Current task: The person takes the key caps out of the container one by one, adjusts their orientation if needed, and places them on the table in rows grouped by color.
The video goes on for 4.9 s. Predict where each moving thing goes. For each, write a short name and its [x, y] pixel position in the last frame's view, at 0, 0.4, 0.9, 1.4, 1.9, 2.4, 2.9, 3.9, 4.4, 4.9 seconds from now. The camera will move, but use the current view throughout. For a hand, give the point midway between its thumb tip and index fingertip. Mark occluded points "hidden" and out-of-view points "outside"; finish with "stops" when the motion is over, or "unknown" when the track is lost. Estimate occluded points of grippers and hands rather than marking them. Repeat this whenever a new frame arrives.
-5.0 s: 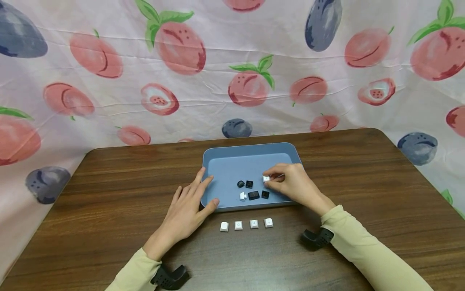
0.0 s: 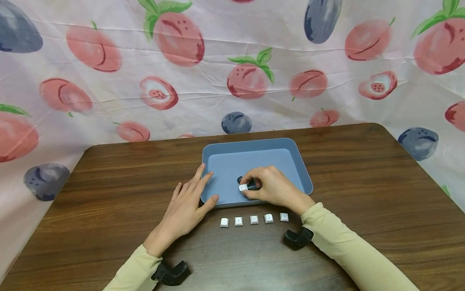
white key cap: [243, 188] [244, 185] [255, 186] [273, 192] [291, 197] [299, 209] [297, 215] stops
right hand: [234, 188] [233, 185] [246, 188] [263, 194] [282, 198] [289, 210] [288, 216] [287, 211] [269, 192] [254, 189]

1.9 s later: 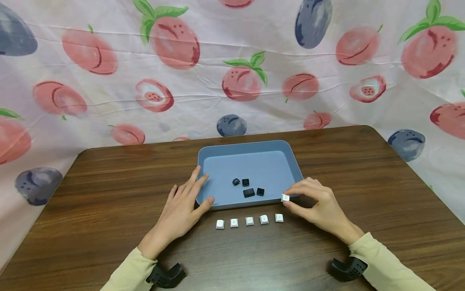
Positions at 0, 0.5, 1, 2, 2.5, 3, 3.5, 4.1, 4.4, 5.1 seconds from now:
white key cap: [286, 198] [293, 210] [292, 215] stops
black square key cap: [260, 192] [260, 192] [260, 192] [260, 192] [260, 192] [259, 189] [261, 187] [260, 182] [261, 181] [263, 186]
right hand: [276, 198] [284, 211] [283, 216] [282, 211] [263, 193] [249, 190] [249, 188] [252, 179] [253, 177] [253, 186]

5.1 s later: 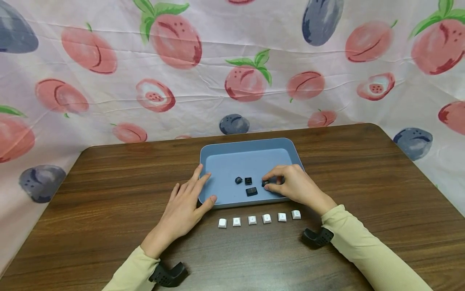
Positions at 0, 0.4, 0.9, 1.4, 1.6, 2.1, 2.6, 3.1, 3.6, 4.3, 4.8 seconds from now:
black square key cap: [265, 184] [266, 182] [245, 199] [224, 234] [223, 240] [222, 243] [219, 238] stops
right hand: [255, 183] [255, 182] [236, 200] [214, 235] [214, 241] [213, 245] [226, 205] [241, 182] [242, 185] [242, 189] [243, 189]

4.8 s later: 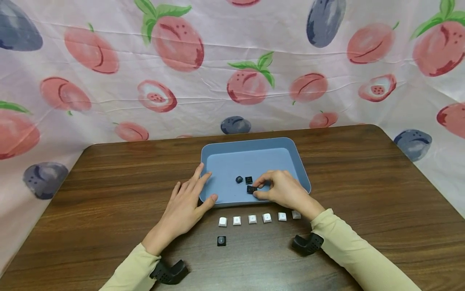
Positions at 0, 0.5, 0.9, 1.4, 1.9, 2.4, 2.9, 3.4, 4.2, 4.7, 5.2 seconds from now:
wide black key cap: [252, 189] [253, 183] [253, 183] [241, 207] [237, 233] [238, 239] stops
right hand: [245, 191] [246, 185] [247, 184] [236, 207] [232, 233] [233, 239] [232, 237] [243, 205] [242, 181] [243, 184] [247, 185]

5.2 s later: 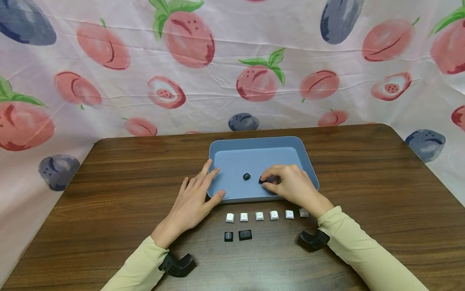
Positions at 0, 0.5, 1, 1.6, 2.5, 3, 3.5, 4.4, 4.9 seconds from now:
black square key cap: [262, 180] [264, 180] [265, 179] [267, 179] [264, 180] [260, 191] [263, 216] [262, 233] [262, 234]
right hand: [254, 182] [255, 179] [256, 176] [255, 178] [255, 180] [251, 193] [253, 216] [253, 233] [249, 218]

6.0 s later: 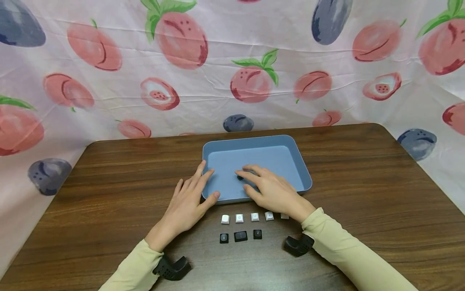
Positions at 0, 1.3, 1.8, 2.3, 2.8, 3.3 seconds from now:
black square key cap: [240, 177] [258, 180] [258, 180] [260, 189] [273, 219] [274, 232]
right hand: [232, 178] [248, 181] [247, 180] [250, 190] [262, 220] [265, 232]

